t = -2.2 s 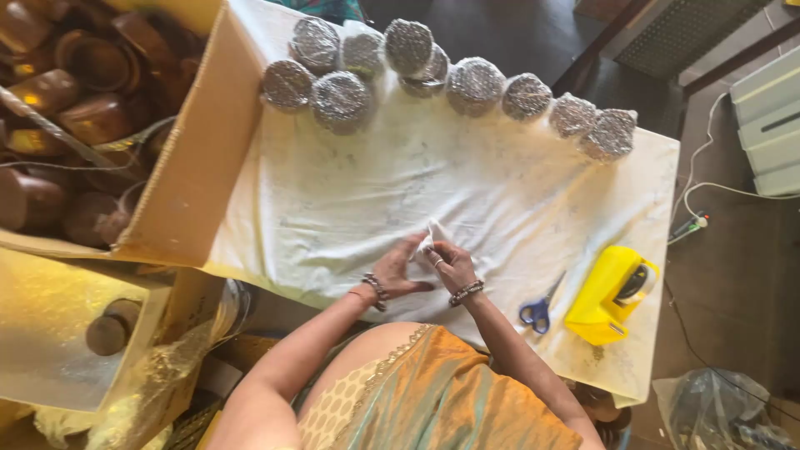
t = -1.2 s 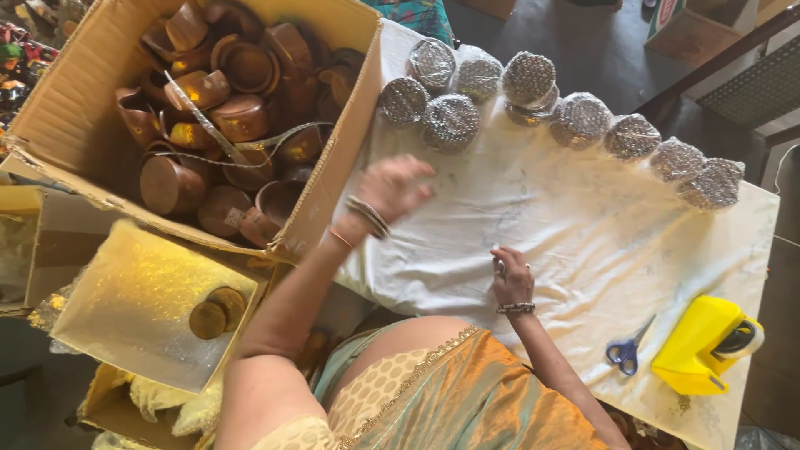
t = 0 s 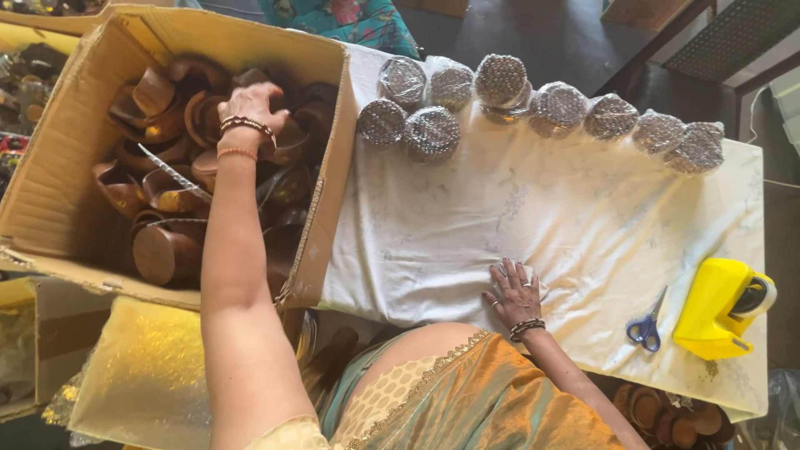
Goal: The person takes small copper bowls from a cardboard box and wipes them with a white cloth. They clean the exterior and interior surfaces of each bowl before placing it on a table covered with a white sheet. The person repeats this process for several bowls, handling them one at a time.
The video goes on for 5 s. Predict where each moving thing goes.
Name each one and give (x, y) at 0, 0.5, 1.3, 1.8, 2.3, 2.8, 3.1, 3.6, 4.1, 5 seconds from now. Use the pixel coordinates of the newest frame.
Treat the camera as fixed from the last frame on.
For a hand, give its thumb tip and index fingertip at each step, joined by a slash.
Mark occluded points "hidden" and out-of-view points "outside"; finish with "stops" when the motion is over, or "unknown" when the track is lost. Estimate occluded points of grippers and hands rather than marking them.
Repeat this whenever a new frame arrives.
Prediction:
white wiping cloth: (525, 275) (530, 279) (506, 282) (572, 218) (598, 241) (592, 234) (606, 236) (586, 254) stops
engraved copper bowl: (256, 85) (278, 89) (378, 146) (517, 235) (558, 237) (569, 277) (555, 281) (552, 237) (545, 223) (545, 247)
left hand: (290, 121)/(281, 104) (261, 108)/(258, 97) (357, 134)/(369, 130) (507, 207)/(546, 226) (542, 261)/(551, 263) (584, 328)/(596, 269) (561, 327)/(556, 298) (551, 257)/(559, 235) (523, 222)/(542, 207) (515, 212)/(567, 222)
right hand: (484, 294)/(492, 266) (483, 296)/(490, 268) (500, 279)/(498, 274) (534, 238)/(541, 220) (555, 265)/(558, 242) (589, 248)/(586, 241) (575, 269)/(573, 254) (601, 272)/(595, 241) (573, 263)/(590, 229) (600, 252)/(583, 248)

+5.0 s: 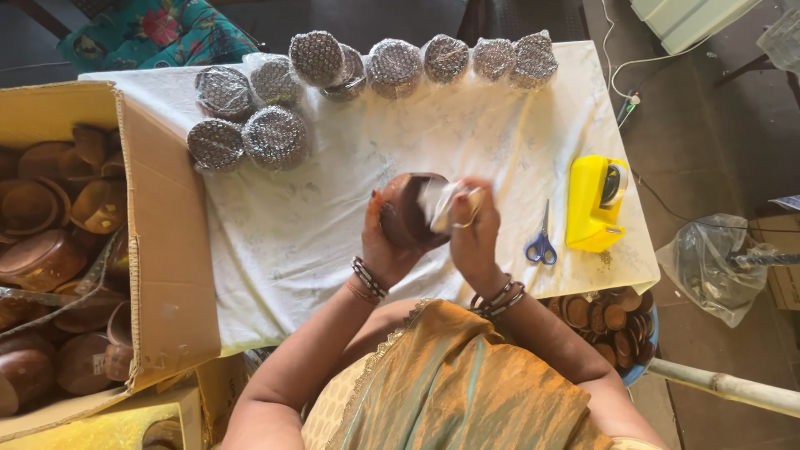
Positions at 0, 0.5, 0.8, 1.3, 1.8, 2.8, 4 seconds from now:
white wiping cloth: (445, 204) (413, 170) (406, 195) (418, 204) (420, 206) (423, 209) (425, 228)
engraved copper bowl: (414, 211) (402, 209) (396, 204) (407, 212) (415, 222) (403, 216) (415, 214)
left hand: (369, 191)/(424, 181) (363, 186)/(408, 175) (377, 199)/(388, 158) (387, 192)/(417, 173) (412, 211)/(427, 187) (378, 195)/(412, 191) (401, 213)/(408, 177)
right hand: (451, 200)/(443, 200) (384, 271)/(384, 209) (388, 252)/(392, 219) (393, 260)/(401, 242) (395, 271)/(398, 242) (419, 213)/(422, 199) (425, 211)/(416, 194)

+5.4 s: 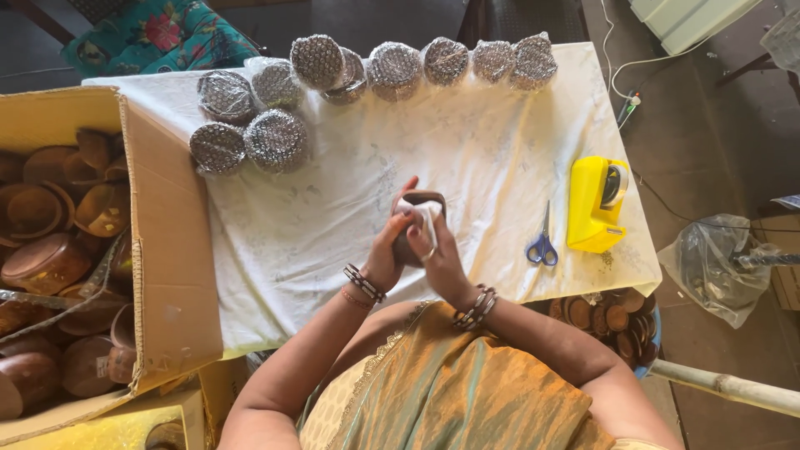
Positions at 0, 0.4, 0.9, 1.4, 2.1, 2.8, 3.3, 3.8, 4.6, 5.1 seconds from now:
white wiping cloth: (422, 215) (427, 217) (400, 217) (398, 220) (395, 225) (410, 259) (446, 203) (420, 185) (440, 216) (401, 200)
engraved copper bowl: (419, 226) (413, 232) (408, 233) (409, 225) (396, 216) (407, 220) (396, 225) (413, 222) (406, 221) (392, 209)
left hand: (406, 213)/(414, 181) (400, 211)/(415, 190) (397, 216)/(410, 190) (397, 213)/(411, 186) (368, 196)/(408, 187) (395, 209)/(417, 190) (363, 196)/(386, 199) (389, 204)/(412, 201) (375, 195)/(411, 196) (376, 197)/(403, 189)
right hand: (416, 226)/(405, 209) (437, 225)/(431, 226) (416, 262)/(403, 248) (388, 269)/(394, 241) (383, 281)/(381, 219) (387, 272)/(399, 235) (428, 213)/(423, 205) (427, 184)/(415, 170) (446, 201)/(446, 197) (422, 218)/(427, 180)

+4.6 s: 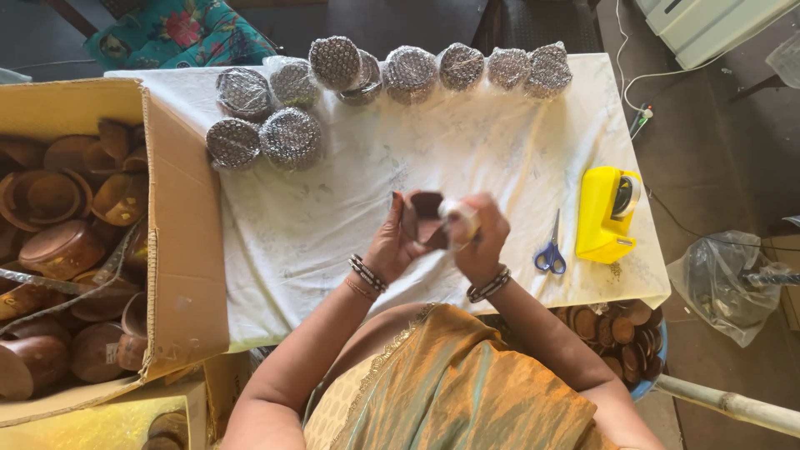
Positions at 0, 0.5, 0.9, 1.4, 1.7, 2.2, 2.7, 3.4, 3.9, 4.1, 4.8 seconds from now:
white wiping cloth: (458, 216) (420, 199) (426, 234) hidden hidden hidden (452, 244) (452, 246) (456, 222) (424, 206) (436, 208)
engraved copper bowl: (424, 220) (410, 208) (419, 213) (418, 208) (425, 218) (422, 223) (387, 237) (358, 221) stops
shiny copper bowl: (121, 200) (121, 200) (121, 200) (121, 200) (121, 200) (121, 200) (121, 200) (144, 198) (207, 142) (348, 172) (439, 224)
left hand: (393, 193)/(429, 195) (393, 196)/(420, 188) (400, 200)/(431, 196) (389, 198)/(422, 193) (407, 208)/(433, 201) (414, 215)/(425, 193) (362, 221)/(357, 206) (160, 197)/(145, 195) (166, 151)/(182, 146) (319, 169)/(342, 154) (430, 233)/(439, 222)
right hand: (464, 201)/(464, 198) (441, 218)/(446, 179) (428, 217)/(430, 207) (419, 234)/(416, 220) (444, 225)/(435, 212) (433, 246)/(422, 236) (464, 247)/(452, 234) (454, 255)/(452, 240) (454, 229)/(457, 219) (417, 217)/(424, 203) (424, 226)/(427, 204)

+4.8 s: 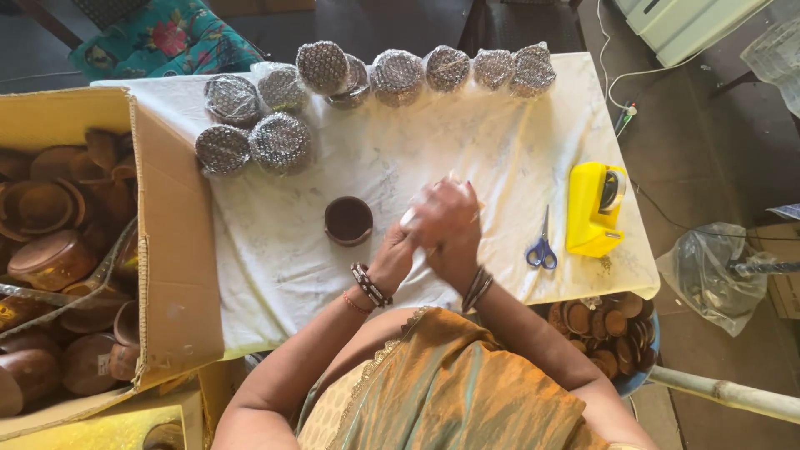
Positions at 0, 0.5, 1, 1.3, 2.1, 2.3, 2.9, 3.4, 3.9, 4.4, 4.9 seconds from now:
white wiping cloth: (428, 206) (441, 235) (417, 227) (401, 230) (417, 252) (436, 217) (409, 251) (417, 214) (411, 216) (419, 232) (435, 227)
shiny copper bowl: (431, 222) (416, 226) (401, 220) (404, 228) (414, 232) (421, 229) (420, 232) (418, 231) (415, 234) (422, 219) (426, 232)
left hand: (423, 232)/(432, 221) (391, 208)/(418, 209) (378, 202)/(401, 185) (384, 205)/(410, 196) (409, 218)/(427, 204) (419, 223)/(418, 187) (409, 210)/(428, 197) (405, 214)/(424, 197) (412, 219)/(421, 204) (410, 210)/(422, 191) (415, 207)/(437, 204)
right hand: (416, 224)/(419, 203) (460, 209)/(453, 215) (397, 252)/(405, 215) (402, 252)/(407, 231) (407, 263)/(408, 235) (428, 236)/(422, 210) (399, 271)/(407, 247) (413, 243)/(410, 230) (418, 253)/(412, 235) (410, 239)/(416, 232) (432, 229)/(444, 222)

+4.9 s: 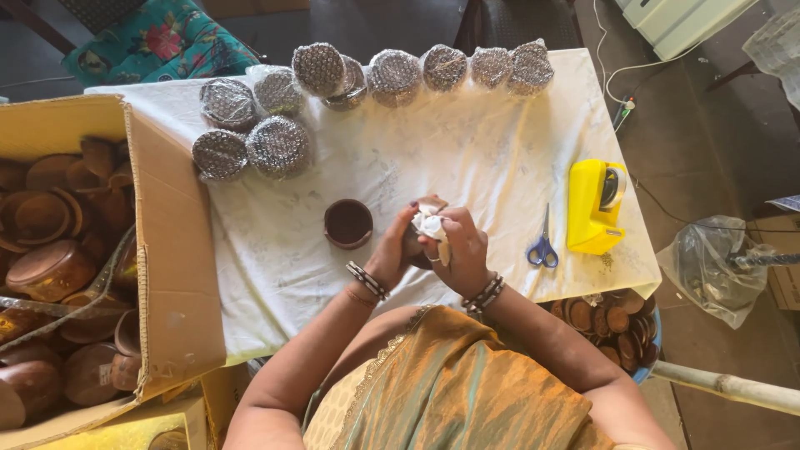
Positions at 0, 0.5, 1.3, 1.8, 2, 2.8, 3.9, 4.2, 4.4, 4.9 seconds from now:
white wiping cloth: (432, 228) (442, 219) (476, 195) (455, 227) (471, 217) (429, 217) (457, 197) (454, 211) (431, 245) (463, 213)
shiny copper bowl: (424, 233) (404, 219) (402, 219) (438, 249) (424, 214) (439, 215) (456, 234) (440, 240) (433, 249) (413, 220)
left hand: (412, 208)/(434, 204) (383, 193)/(416, 189) (368, 194)/(407, 185) (435, 252)/(430, 204) (414, 225)/(411, 223) (412, 220)/(423, 213) (458, 273)/(472, 251) (465, 268)/(457, 233) (456, 266)/(449, 244) (410, 220)/(415, 200)
right hand: (430, 230)/(441, 222) (438, 230)/(449, 221) (475, 203)/(480, 193) (454, 228)/(440, 222) (473, 198)/(465, 209) (409, 246)/(415, 228) (471, 187)/(448, 191) (455, 207)/(448, 200) (439, 225)/(436, 216) (467, 207)/(463, 199)

